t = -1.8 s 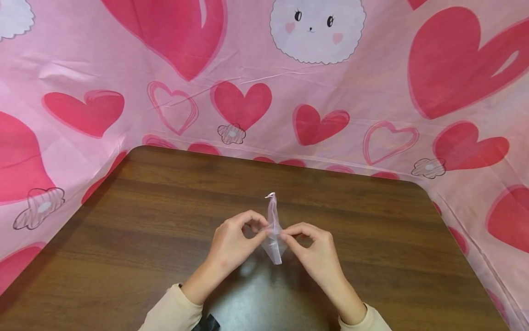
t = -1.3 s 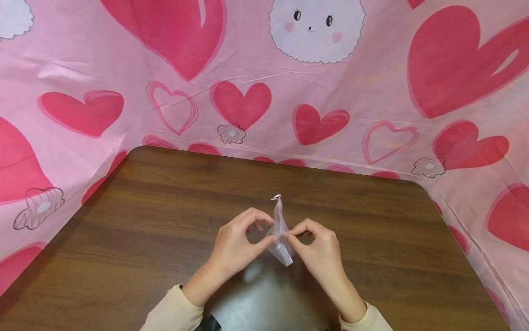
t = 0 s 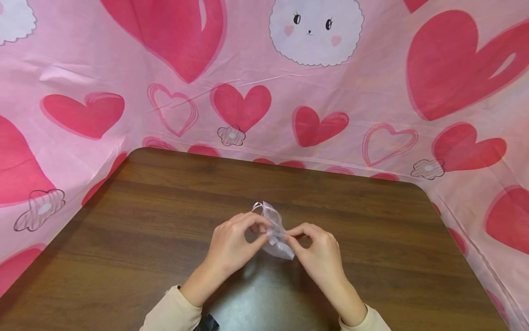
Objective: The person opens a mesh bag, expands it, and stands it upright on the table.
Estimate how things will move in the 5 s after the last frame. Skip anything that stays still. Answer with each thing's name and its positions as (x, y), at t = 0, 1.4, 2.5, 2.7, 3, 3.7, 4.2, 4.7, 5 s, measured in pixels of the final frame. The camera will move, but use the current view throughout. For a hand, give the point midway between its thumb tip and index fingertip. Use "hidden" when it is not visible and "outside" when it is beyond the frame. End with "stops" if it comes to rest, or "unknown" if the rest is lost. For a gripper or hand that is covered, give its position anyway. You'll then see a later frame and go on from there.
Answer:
translucent white mesh drawstring bag: (276, 234) (275, 237) (275, 245) (271, 239) (273, 238) (271, 247) (270, 242) (277, 246) (275, 249)

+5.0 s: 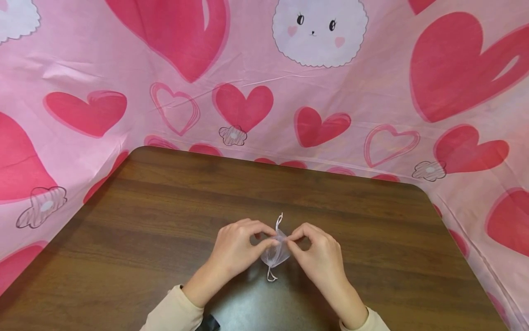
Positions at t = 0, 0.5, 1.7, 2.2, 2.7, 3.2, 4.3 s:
left hand: (277, 241) (270, 235) (281, 241) (271, 235) (271, 235) (277, 240) (268, 233)

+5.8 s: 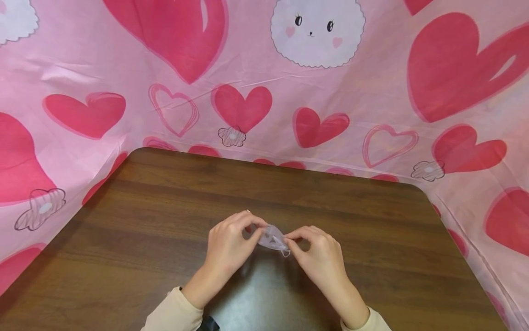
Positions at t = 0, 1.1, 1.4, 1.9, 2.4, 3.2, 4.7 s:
left hand: (265, 230) (273, 238) (267, 236) (263, 233) (263, 231) (266, 232) (272, 238)

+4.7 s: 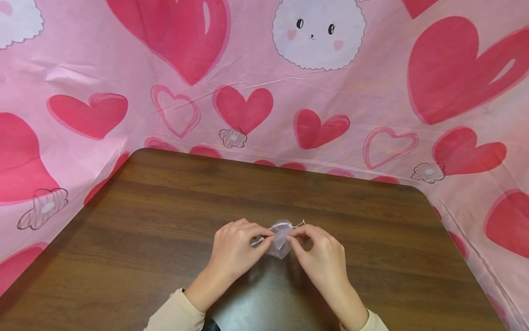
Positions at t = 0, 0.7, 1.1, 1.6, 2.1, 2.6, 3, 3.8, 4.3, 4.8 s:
translucent white mesh drawstring bag: (280, 239) (280, 242) (277, 238) (277, 241) (280, 241) (286, 236) (291, 233) (281, 239) stops
left hand: (273, 239) (273, 239) (268, 234) (269, 233) (274, 236) (276, 240) (275, 241) (264, 227) (266, 232) (265, 236)
right hand: (289, 239) (290, 240) (291, 235) (301, 231) (297, 233) (304, 228) (310, 223) (301, 227) (299, 229) (297, 235)

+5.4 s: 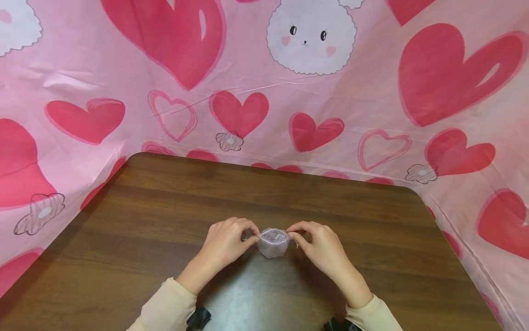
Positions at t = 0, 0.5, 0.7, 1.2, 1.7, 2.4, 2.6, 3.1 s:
left hand: (258, 240) (256, 234) (260, 230) (267, 237) (263, 239) (271, 234) (266, 231) (260, 232)
right hand: (289, 236) (283, 230) (281, 231) (279, 236) (285, 240) (275, 232) (276, 235) (283, 242)

